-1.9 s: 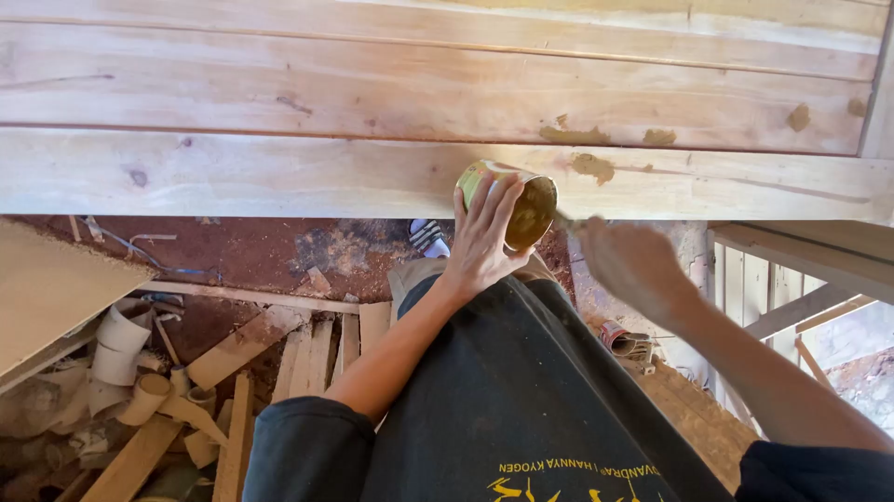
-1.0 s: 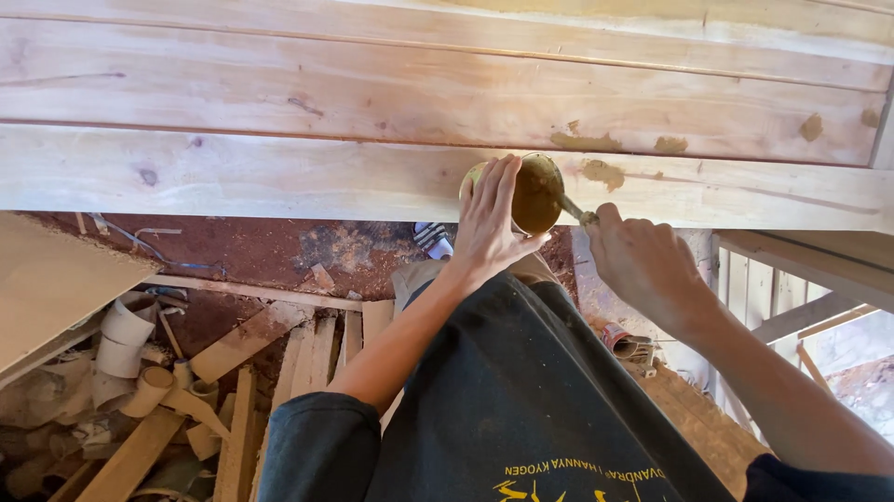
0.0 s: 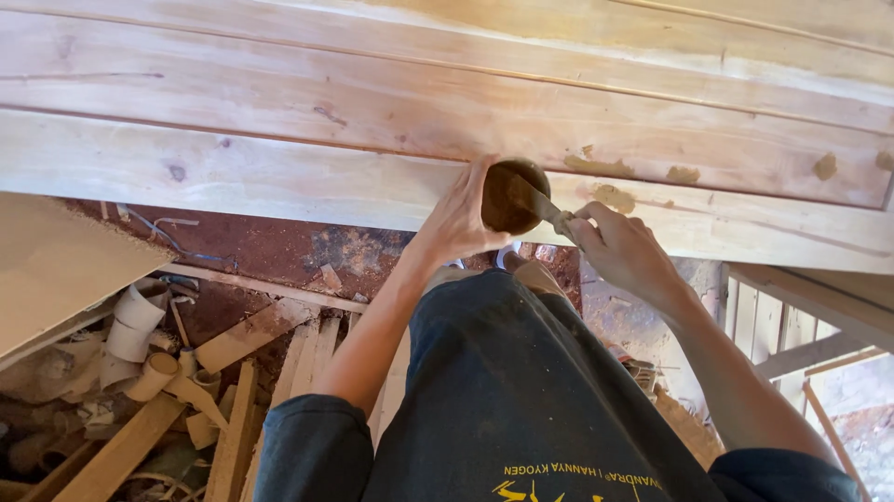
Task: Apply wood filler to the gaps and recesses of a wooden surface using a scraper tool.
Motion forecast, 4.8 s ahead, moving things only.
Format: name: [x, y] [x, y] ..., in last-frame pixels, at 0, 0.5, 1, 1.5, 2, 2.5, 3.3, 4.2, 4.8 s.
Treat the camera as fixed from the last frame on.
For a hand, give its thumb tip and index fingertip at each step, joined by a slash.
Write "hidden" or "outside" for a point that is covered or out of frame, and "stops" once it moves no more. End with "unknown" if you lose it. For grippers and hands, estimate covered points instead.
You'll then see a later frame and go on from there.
open can of wood filler: [513, 197] [511, 202] [514, 196] [512, 196] [510, 195] [525, 192] [521, 182] [378, 239] [341, 268]
putty knife scraper: [553, 215] [546, 225] [552, 223] [557, 245] [592, 257] [554, 207] [592, 217] [508, 202] [390, 108]
left hand: [509, 239]/[498, 157] [523, 240]/[481, 172] [523, 240]/[487, 166] [520, 238]/[487, 163] [512, 235]/[488, 157] [520, 233]/[513, 151] [521, 221]/[495, 146] [423, 255]/[342, 215] [386, 262]/[295, 279]
right hand: [577, 224]/[575, 229] [568, 246]/[566, 231] [572, 241]/[568, 223] [583, 278]/[567, 247] [618, 292]/[601, 258] [584, 217]/[584, 218] [626, 229]/[611, 217] [531, 216]/[506, 189] [422, 127]/[391, 105]

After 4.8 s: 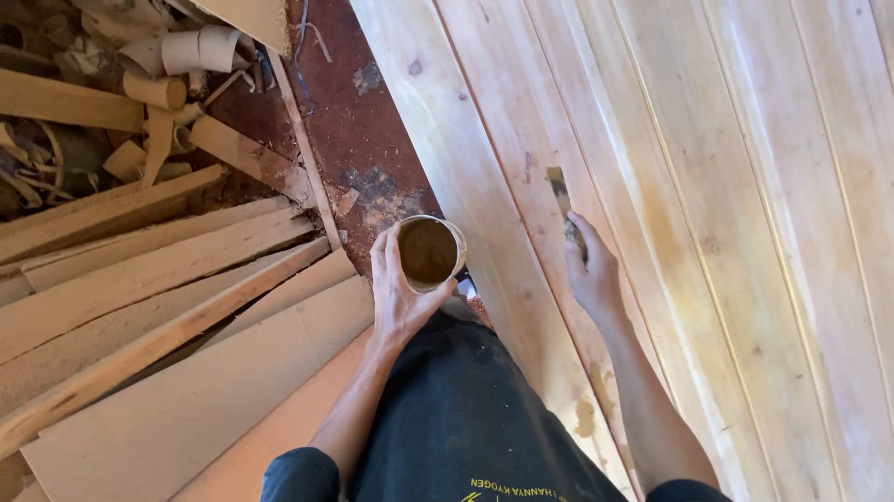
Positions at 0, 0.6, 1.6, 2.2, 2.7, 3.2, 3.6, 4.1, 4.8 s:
open can of wood filler: [429, 252] [455, 232] [473, 236] [482, 238] [491, 241] [499, 247] [500, 248] [501, 248] [410, 209]
putty knife scraper: [568, 216] [546, 187] [543, 202] [553, 189] [553, 212] [553, 215] [539, 197] [550, 210] [556, 228]
left hand: [454, 284]/[399, 222] [475, 265]/[429, 201] [493, 268]/[451, 204] [502, 272]/[461, 204] [505, 277]/[470, 209] [508, 285]/[488, 214] [511, 287]/[486, 214] [510, 287]/[479, 213] [432, 252]/[382, 176]
right hand: [569, 249]/[571, 215] [542, 223]/[539, 189] [543, 240]/[537, 209] [553, 222]/[548, 190] [555, 240]/[548, 225] [553, 243]/[555, 235] [543, 235]/[537, 218] [552, 238]/[547, 225] [562, 240]/[555, 211]

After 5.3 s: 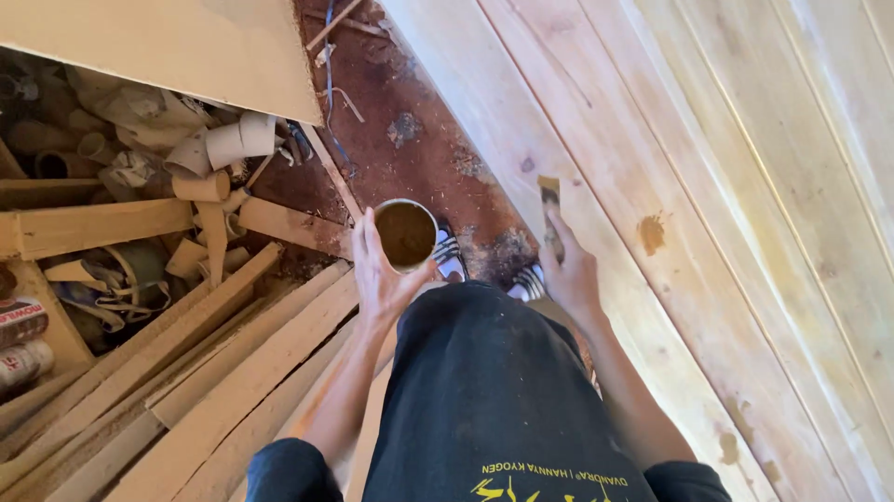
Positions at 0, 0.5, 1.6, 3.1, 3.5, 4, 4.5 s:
open can of wood filler: [404, 234] [397, 227] [418, 217] [437, 217] [433, 207] [447, 187] [479, 131]
putty knife scraper: [552, 216] [532, 196] [525, 187] [568, 238] [639, 250] [636, 273] [671, 290]
left hand: [430, 265]/[370, 208] [420, 260]/[364, 202] [442, 254]/[388, 191] [455, 253]/[408, 185] [450, 247]/[406, 173] [462, 227]/[424, 148] [490, 179]/[454, 86]
right hand: [544, 252]/[549, 214] [519, 234]/[523, 198] [516, 224]/[517, 190] [555, 262]/[558, 234] [617, 254]/[629, 234] [616, 287]/[628, 263] [669, 297]/[683, 282]

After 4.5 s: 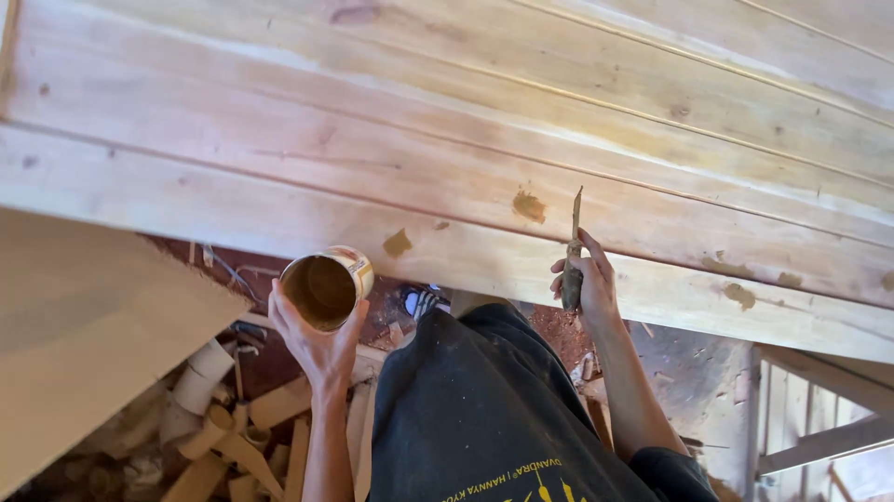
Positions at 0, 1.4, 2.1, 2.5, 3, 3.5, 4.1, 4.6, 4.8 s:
open can of wood filler: [326, 287] [472, 142] [485, 151] [487, 153] [483, 157] [486, 159] [486, 162] stops
putty knife scraper: [574, 247] [683, 128] [681, 130] [698, 134] [668, 130] [693, 132] [689, 124] [677, 129] [675, 122]
left hand: [366, 307]/[276, 279] [490, 179]/[438, 107] [503, 189]/[453, 117] [505, 188]/[456, 119] [499, 193]/[451, 122] [502, 194]/[453, 125] [504, 195]/[453, 129] stops
right hand: [575, 257]/[579, 230] [672, 157]/[678, 135] [661, 158]/[680, 134] [685, 157]/[702, 146] [647, 154]/[671, 130] [675, 154]/[689, 131] [681, 147]/[680, 134] [667, 157]/[670, 139] [659, 146]/[674, 125]

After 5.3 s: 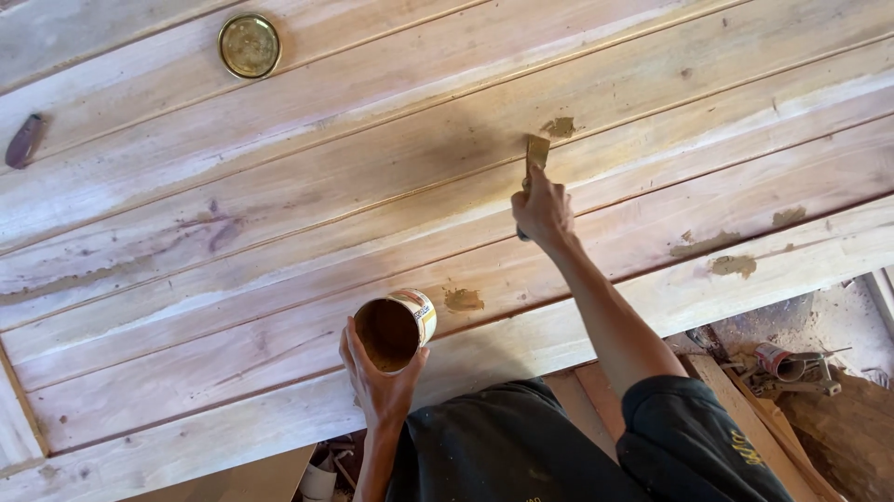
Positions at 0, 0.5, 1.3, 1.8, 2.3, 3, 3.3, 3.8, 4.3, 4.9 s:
open can of wood filler: [393, 330] [393, 332] [395, 324] [388, 328] [317, 389] [171, 436] [107, 413] [110, 406] [156, 380] [150, 382]
putty knife scraper: [534, 167] [540, 165] [564, 155] [500, 287] [472, 267] [257, 375] [156, 418] [90, 426] [70, 439] [104, 415]
left hand: [424, 353]/[348, 320] [423, 353]/[347, 322] [425, 347]/[350, 314] [418, 349]/[345, 317] [355, 395]/[273, 394] [210, 445]/[134, 433] [151, 422]/[62, 412] [152, 416]/[69, 411] [186, 398]/[117, 383] [180, 395]/[115, 386]
right hand: [528, 193]/[527, 176] [530, 192]/[536, 169] [552, 182]/[560, 158] [493, 300]/[493, 266] [468, 281]/[470, 243] [260, 394]/[253, 357] [159, 443]/[157, 403] [96, 455]/[97, 416] [71, 467]/[86, 436] [101, 428]/[123, 415]

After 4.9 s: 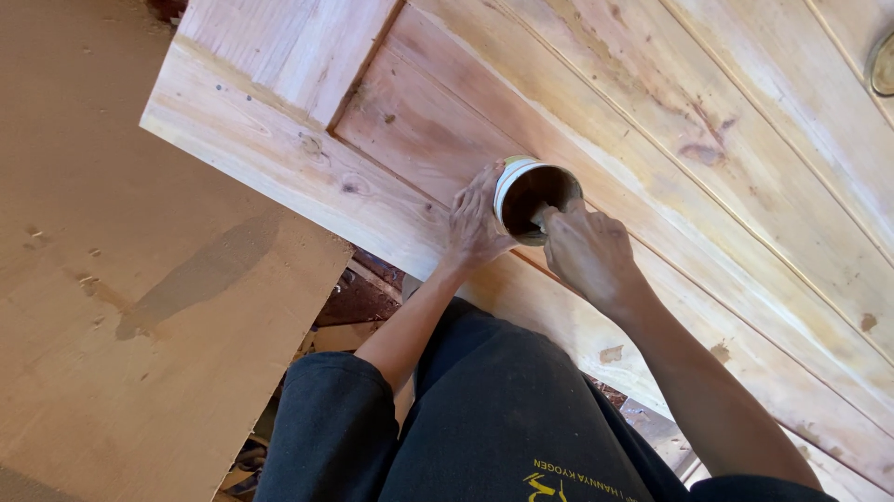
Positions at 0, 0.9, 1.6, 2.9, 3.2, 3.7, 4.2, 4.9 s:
open can of wood filler: [535, 201] [548, 208] [553, 205] [536, 203] stops
putty knife scraper: [546, 219] [559, 229] [568, 239] [691, 212] [709, 148] [698, 144] [719, 149] [713, 175]
left hand: [532, 233]/[503, 167] [536, 236]/[527, 175] [539, 236]/[523, 171] [529, 228]/[518, 164] stops
right hand: [552, 237]/[561, 238] [575, 232]/[588, 234] [585, 247]/[592, 258] [690, 230]/[690, 204] [687, 177]/[707, 148] [675, 169]/[686, 139] [698, 168]/[709, 143] [698, 192]/[707, 166]

